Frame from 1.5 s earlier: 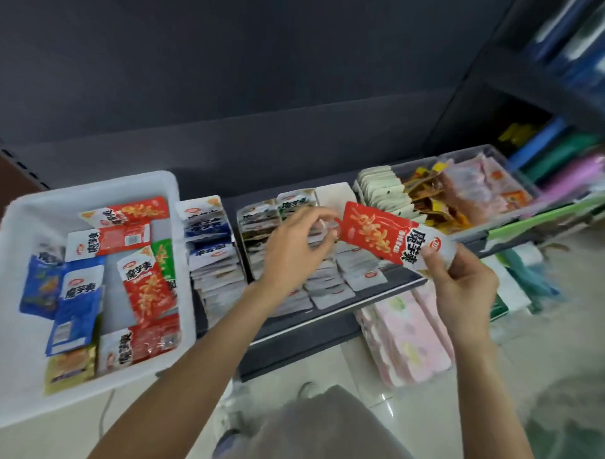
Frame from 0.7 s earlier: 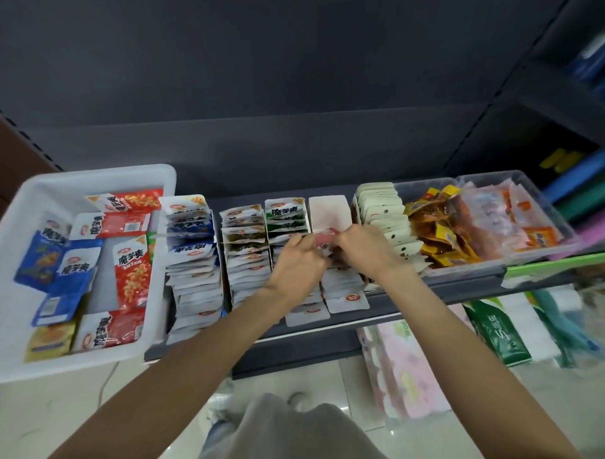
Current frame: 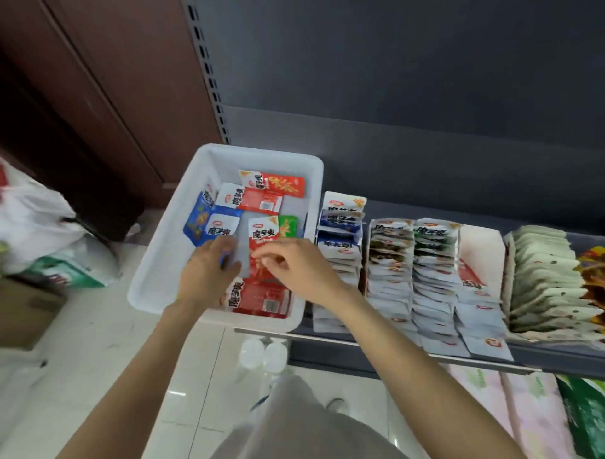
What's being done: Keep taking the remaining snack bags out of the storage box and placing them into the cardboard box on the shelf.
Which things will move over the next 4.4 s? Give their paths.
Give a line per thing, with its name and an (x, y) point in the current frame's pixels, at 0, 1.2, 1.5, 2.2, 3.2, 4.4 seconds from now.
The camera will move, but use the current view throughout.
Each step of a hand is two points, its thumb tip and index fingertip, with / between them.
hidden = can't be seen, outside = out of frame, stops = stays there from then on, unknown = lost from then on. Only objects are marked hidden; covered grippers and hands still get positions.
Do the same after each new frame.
red snack bag: (264, 242) (346, 240) (514, 269) (490, 259) (491, 274) hidden
red snack bag: (257, 298) (257, 298) (257, 298) (257, 298) (257, 298) (245, 236)
left hand: (238, 262)/(231, 243) (311, 249)/(311, 235) (413, 245)/(411, 222) (464, 302)/(464, 300) (246, 272)/(247, 262) (239, 250)/(239, 227)
right hand: (263, 259)/(252, 254) (360, 238)/(365, 223) (549, 280)/(557, 270) (515, 259)/(505, 259) (307, 269)/(294, 264) (252, 230)/(248, 223)

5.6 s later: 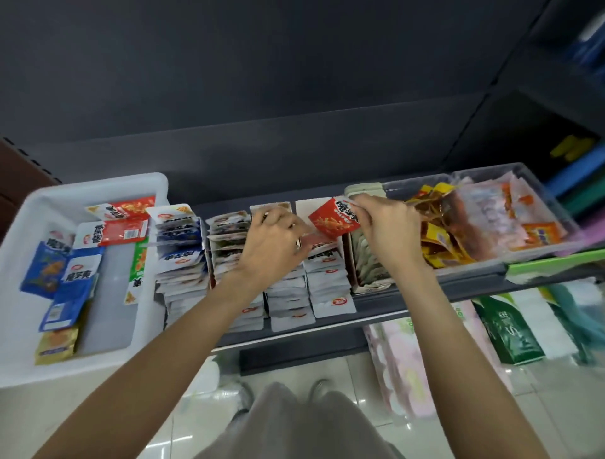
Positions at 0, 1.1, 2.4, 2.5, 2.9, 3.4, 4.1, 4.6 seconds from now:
red snack bag: (336, 217) (255, 245) hidden hidden hidden hidden hidden hidden
green snack bag: (137, 271) (137, 271) (52, 266) (63, 252) (236, 229) (284, 179) (254, 209) (254, 209)
left hand: (308, 244)/(305, 230) (72, 300)/(65, 282) (33, 263)/(42, 251) (33, 251)/(47, 241) (151, 219)/(154, 203) (269, 237)/(274, 215) (195, 224)/(208, 211) (58, 296)/(47, 276)
right hand: (357, 208)/(355, 206) (87, 278)/(78, 272) (50, 262)/(52, 247) (69, 250)/(79, 230) (247, 239)/(238, 234) (308, 169)/(307, 164) (256, 196)/(251, 178) (53, 279)/(46, 270)

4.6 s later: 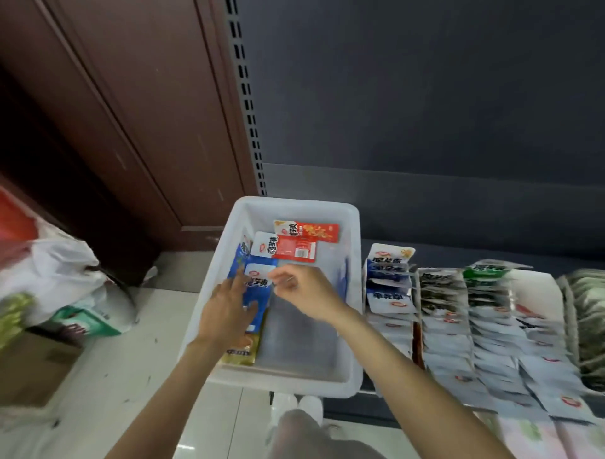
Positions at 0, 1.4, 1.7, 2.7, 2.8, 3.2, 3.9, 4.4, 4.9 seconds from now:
blue snack bag: (256, 293) (485, 216) (419, 232) (388, 261) (388, 261) (388, 261) (388, 261) hidden hidden
blue snack bag: (262, 261) (262, 261) (262, 261) (262, 261) (262, 261) (302, 279) (318, 286) (297, 272) (449, 233)
left hand: (254, 300)/(245, 276) (393, 273)/(384, 233) (381, 287)/(392, 269) (269, 304)/(259, 282) (264, 314)/(260, 291) (259, 319)/(258, 293) (288, 300)/(301, 273) (286, 255)/(290, 265) (361, 245)/(363, 234)
right hand: (277, 287)/(269, 276) (532, 216)/(532, 215) (440, 222)/(437, 218) (283, 276)/(271, 267) (282, 284)/(261, 266) (300, 309)/(285, 282) (307, 291)/(303, 276) (331, 253)/(330, 247) (476, 236)/(479, 229)

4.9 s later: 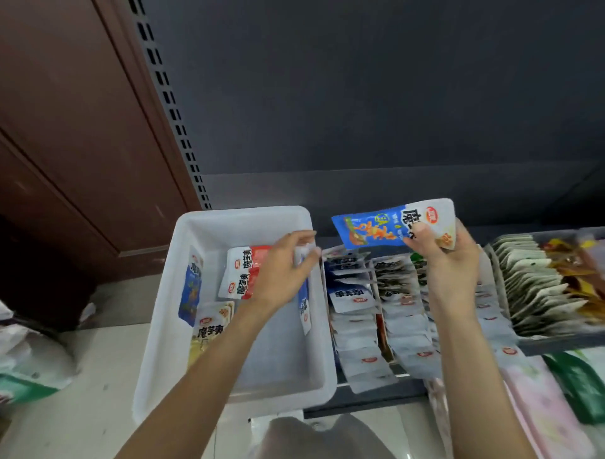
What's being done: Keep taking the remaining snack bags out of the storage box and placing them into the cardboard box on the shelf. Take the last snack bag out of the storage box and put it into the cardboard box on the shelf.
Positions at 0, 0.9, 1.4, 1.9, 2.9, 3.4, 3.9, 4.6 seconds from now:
blue snack bag: (395, 225) (340, 254) (340, 254) (340, 254) (340, 254) hidden hidden hidden
blue snack bag: (304, 307) (304, 307) (304, 307) (300, 280) (247, 273) (373, 258) (389, 230) (337, 249)
left hand: (316, 247)/(317, 236) (282, 278)/(285, 265) (301, 320)/(294, 303) (306, 259)/(293, 262) (229, 264)/(219, 265) (296, 268)/(279, 246) (346, 287)/(348, 261) (313, 287)/(319, 262)
right hand: (417, 224)/(420, 218) (339, 238)/(333, 230) (321, 347)/(309, 323) (313, 333)/(311, 323) (265, 292)/(291, 259) (392, 255)/(392, 250) (405, 220)/(404, 223) (346, 237)/(338, 236)

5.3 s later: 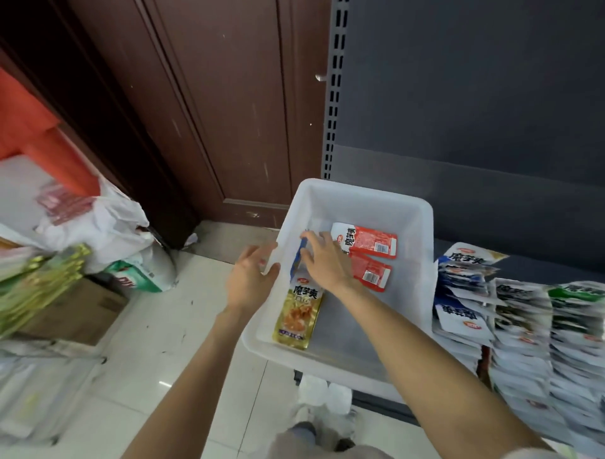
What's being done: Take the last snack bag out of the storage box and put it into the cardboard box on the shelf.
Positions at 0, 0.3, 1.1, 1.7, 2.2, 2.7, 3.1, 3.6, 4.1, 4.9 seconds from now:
blue snack bag: (300, 254) (313, 250) (446, 261) (549, 240) (463, 258) (475, 255) stops
yellow snack bag: (299, 312) (299, 312) (299, 312) (299, 312) (299, 312) (306, 309) (330, 307) (337, 293) (367, 250) outside
left hand: (276, 263)/(277, 245) (276, 262)/(275, 243) (432, 265)/(442, 264) (475, 299)/(475, 277) (470, 294)/(474, 269) (312, 293)/(310, 273) (325, 315)/(331, 298) (335, 310)/(322, 271) (346, 263)/(349, 252) (551, 328)/(560, 278)
right hand: (302, 246)/(304, 237) (320, 255)/(326, 247) (451, 274)/(534, 210) (580, 235)/(598, 235) (483, 254)/(477, 252) (349, 277)/(336, 267) (335, 289)/(341, 278) (351, 279)/(360, 256) (378, 251)/(400, 227) outside

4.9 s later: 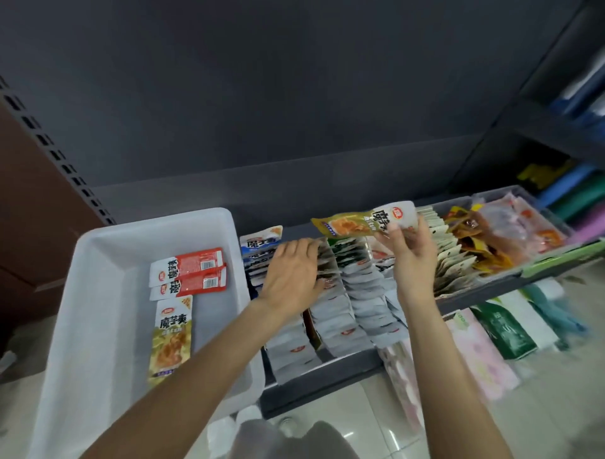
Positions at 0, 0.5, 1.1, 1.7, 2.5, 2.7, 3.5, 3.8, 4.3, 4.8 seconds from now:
yellow snack bag: (365, 221) (316, 230) (307, 242) (307, 242) (307, 242) (307, 242) hidden hidden hidden hidden
yellow snack bag: (171, 339) (171, 339) (171, 339) (176, 340) (335, 256) (369, 227) (310, 245) (310, 241) stops
pair of red snack bags: (188, 274) (188, 274) (188, 274) (188, 274) (188, 274) (188, 274) (188, 274) (188, 274) (186, 273) (187, 303)
left hand: (328, 272)/(320, 232) (307, 278)/(310, 261) (183, 282)/(177, 276) (183, 350)/(164, 314) (247, 255)/(250, 232) (310, 267)/(313, 248) (305, 274)/(313, 263) (310, 270)/(313, 260) (158, 310)/(148, 291) (145, 294)/(131, 287)
right hand: (391, 223)/(392, 217) (324, 221)/(318, 214) (290, 230)/(282, 214) (178, 321)/(196, 285) (362, 259)/(366, 244) (398, 225)/(400, 219) (323, 234)/(319, 240) (316, 239)/(314, 243) (178, 285)/(163, 268) (182, 284)/(176, 275)

